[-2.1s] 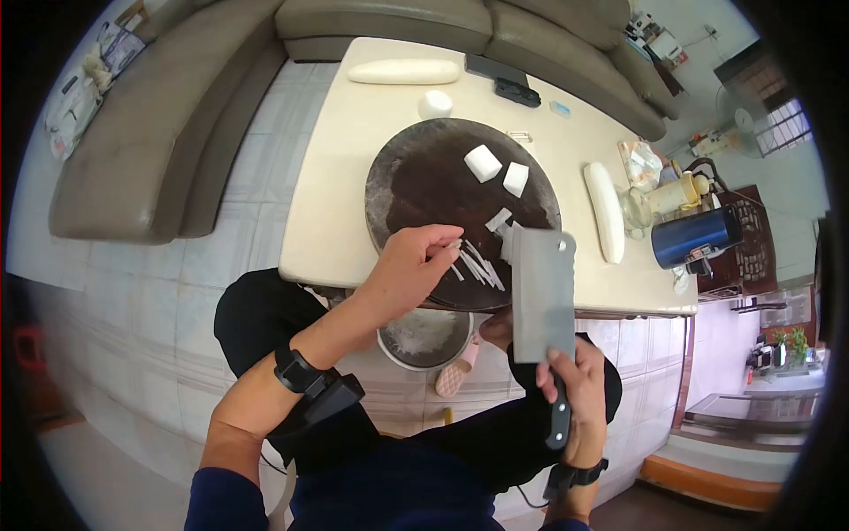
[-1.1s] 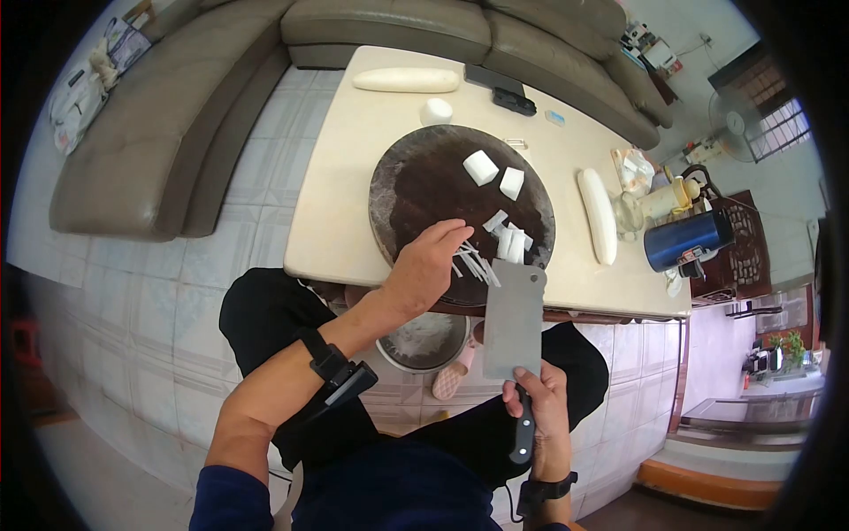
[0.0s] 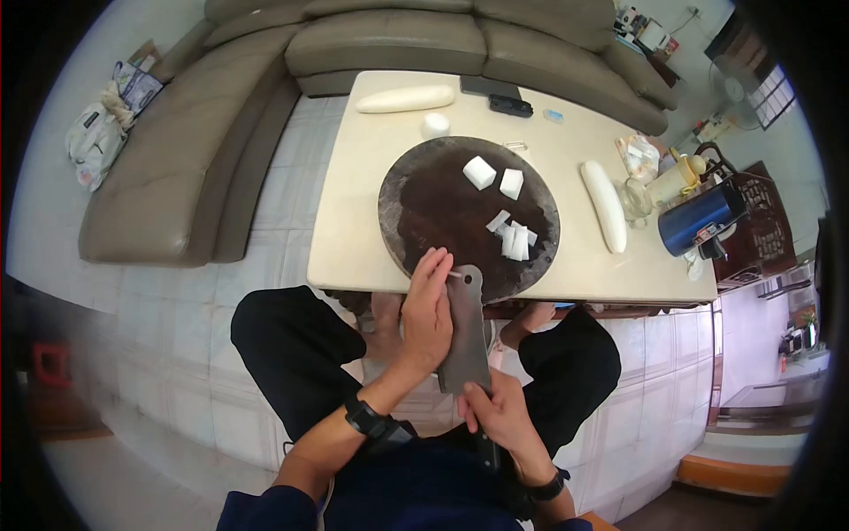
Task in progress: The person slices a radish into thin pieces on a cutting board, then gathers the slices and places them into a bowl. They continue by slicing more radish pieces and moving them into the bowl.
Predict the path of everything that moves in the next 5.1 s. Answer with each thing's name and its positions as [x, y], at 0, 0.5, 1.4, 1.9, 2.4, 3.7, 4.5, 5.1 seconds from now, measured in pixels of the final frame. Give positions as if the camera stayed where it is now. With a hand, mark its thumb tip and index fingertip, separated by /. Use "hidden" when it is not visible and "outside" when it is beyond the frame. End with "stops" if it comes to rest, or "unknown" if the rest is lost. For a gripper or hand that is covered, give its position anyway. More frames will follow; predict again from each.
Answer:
cleaver with black handle: [467, 345] [475, 393] [617, 358] [634, 361] [635, 361] [671, 264] [604, 220] [609, 225]
bunch of thin radish strips: [454, 276] [465, 334] [433, 342] hidden hidden hidden hidden hidden
left hand: [440, 289]/[449, 257] [449, 343]/[465, 323] [428, 324]/[433, 326] [435, 330]/[434, 325] [435, 336]/[437, 333] [499, 306]/[507, 294] [500, 234]/[503, 224] [489, 210]/[491, 208]
right hand: [467, 385]/[464, 394] [479, 428]/[477, 435] [594, 403]/[590, 394] [600, 397]/[600, 386] [601, 396]/[603, 383] [653, 301]/[638, 299] [608, 230]/[603, 235] [613, 231]/[609, 234]

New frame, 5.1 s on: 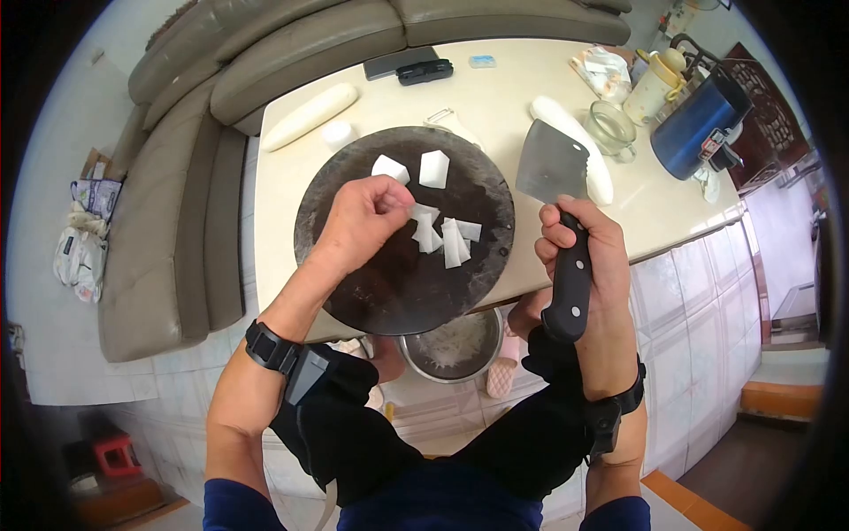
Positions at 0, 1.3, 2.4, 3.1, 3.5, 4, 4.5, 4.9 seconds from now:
cleaver with black handle: [558, 190] [540, 192] [569, 197] [570, 200] [557, 203] [547, 205] [561, 206] [567, 207]
thin radish slice: [422, 212] [413, 294] stops
thin radish slice: hidden hidden hidden [433, 243] [412, 263] [436, 238] hidden hidden
left hand: [405, 217]/[406, 215] [412, 257]/[411, 241] [448, 253]/[448, 238] [427, 244]/[421, 239] [414, 263]/[421, 252] [434, 247]/[432, 242] [457, 266]/[451, 253] [448, 253]/[446, 239]
right hand: [567, 196]/[560, 204] [550, 195]/[542, 205] [576, 201]/[568, 208] [578, 206]/[572, 210] [568, 206]/[564, 213] [556, 207]/[552, 215] [572, 211]/[565, 217] [577, 212]/[570, 218]

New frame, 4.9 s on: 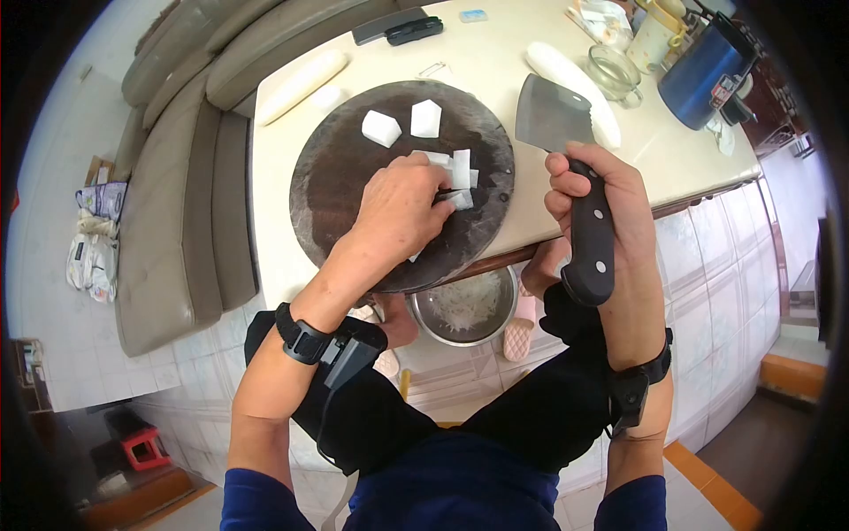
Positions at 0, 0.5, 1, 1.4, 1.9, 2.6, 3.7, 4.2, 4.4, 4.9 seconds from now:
cleaver with black handle: [562, 138] [559, 143] [547, 147] [540, 147] [538, 148] [534, 148] stops
thin radish slice: [460, 200] [458, 198] [417, 224] [423, 233] stops
thin radish slice: hidden hidden hidden hidden hidden hidden [414, 214] [412, 226] [412, 227] [401, 233]
left hand: [443, 202]/[440, 187] [438, 207]/[435, 197] [402, 231]/[403, 225] [407, 224]/[418, 220] [416, 232]/[424, 223] [418, 235]/[423, 223] [396, 211]/[402, 206] [396, 219]/[402, 214] [395, 219]/[401, 216] [387, 221]/[399, 216]
right hand: [575, 143]/[567, 151] [570, 145]/[564, 151] [557, 148]/[554, 158] [552, 150]/[547, 159] [550, 150]/[547, 158] [549, 150]/[544, 159] stops

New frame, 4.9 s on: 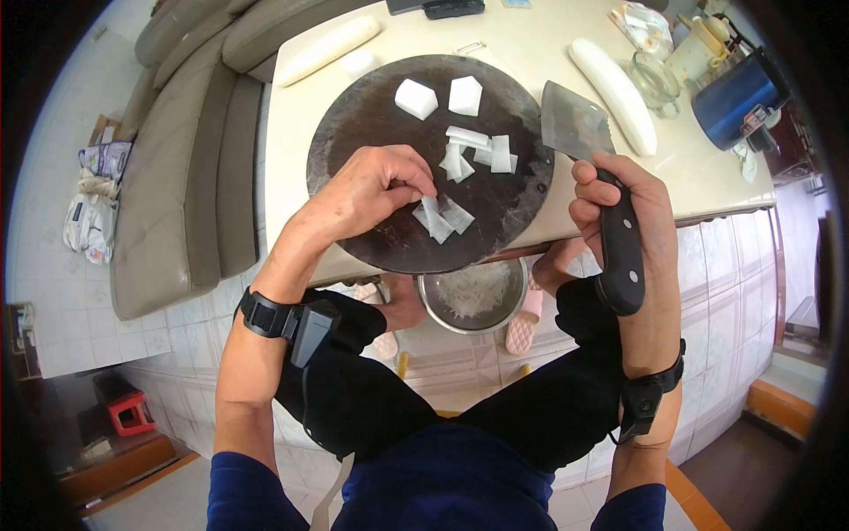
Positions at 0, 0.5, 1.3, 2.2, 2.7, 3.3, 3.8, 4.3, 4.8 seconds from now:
cleaver with black handle: [588, 149] [581, 148] [576, 151] [572, 153] [569, 154] [566, 150] [559, 151] [562, 157] [580, 158]
thin radish slice: [431, 212] [444, 212] [444, 211] [444, 222] [448, 216] stops
left hand: [418, 198]/[431, 194] [430, 211]/[437, 200] [435, 214]/[434, 201] [427, 210]/[436, 203] [428, 206]/[432, 199] [430, 241]/[423, 207] [428, 233]/[422, 206] [456, 167]/[449, 141] [420, 157]/[436, 149]
right hand: [599, 151]/[594, 161] [595, 151]/[592, 162] [591, 154]/[586, 164] [590, 155]/[584, 163] [586, 155]/[582, 163] [585, 153]/[580, 168] [577, 155]/[574, 170] [573, 162]/[571, 171] [591, 165]/[585, 171]

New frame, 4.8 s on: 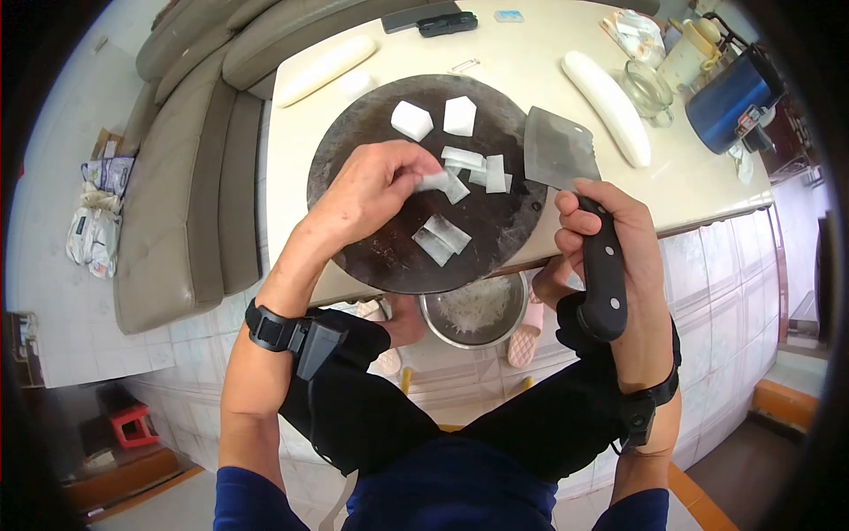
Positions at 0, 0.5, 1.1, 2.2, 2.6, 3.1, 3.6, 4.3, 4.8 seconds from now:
thin radish slice: [432, 182] [460, 221] stops
thin radish slice: [456, 190] [456, 190] [456, 190] [451, 169] [464, 192] [412, 190] [416, 272] [417, 265] [420, 264]
left hand: [415, 180]/[431, 171] [448, 211]/[465, 211] [448, 196]/[460, 189] [447, 171]/[462, 157] [456, 185]/[466, 169] [403, 183]/[410, 166] [405, 273]/[409, 258] [412, 262]/[414, 250] [408, 259]/[403, 246]

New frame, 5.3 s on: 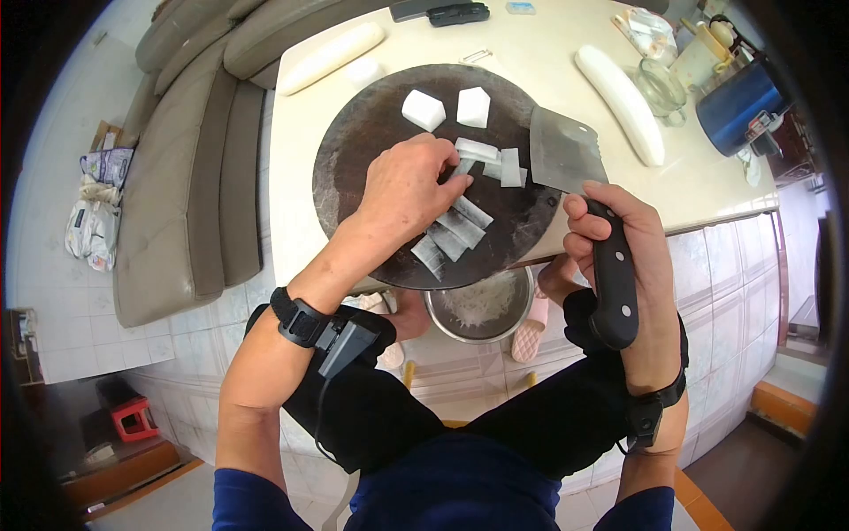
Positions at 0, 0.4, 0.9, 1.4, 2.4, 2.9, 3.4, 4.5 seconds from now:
cleaver with black handle: [577, 177] [590, 179] [608, 178] [588, 174] [595, 136] [528, 162] [493, 216] [463, 212]
left hand: [462, 178]/[446, 166] [457, 156]/[449, 158] [465, 174]/[463, 159] [447, 199]/[457, 180] [314, 244]/[318, 234] [426, 286]/[422, 257] [480, 265]/[481, 224] [480, 266]/[477, 228]
right hand: [591, 182]/[590, 192] [601, 185]/[598, 194] [614, 185]/[609, 195] [587, 168]/[575, 176] [585, 157]/[568, 165] [577, 249]/[554, 228] [559, 296]/[550, 247] [535, 285]/[533, 256]

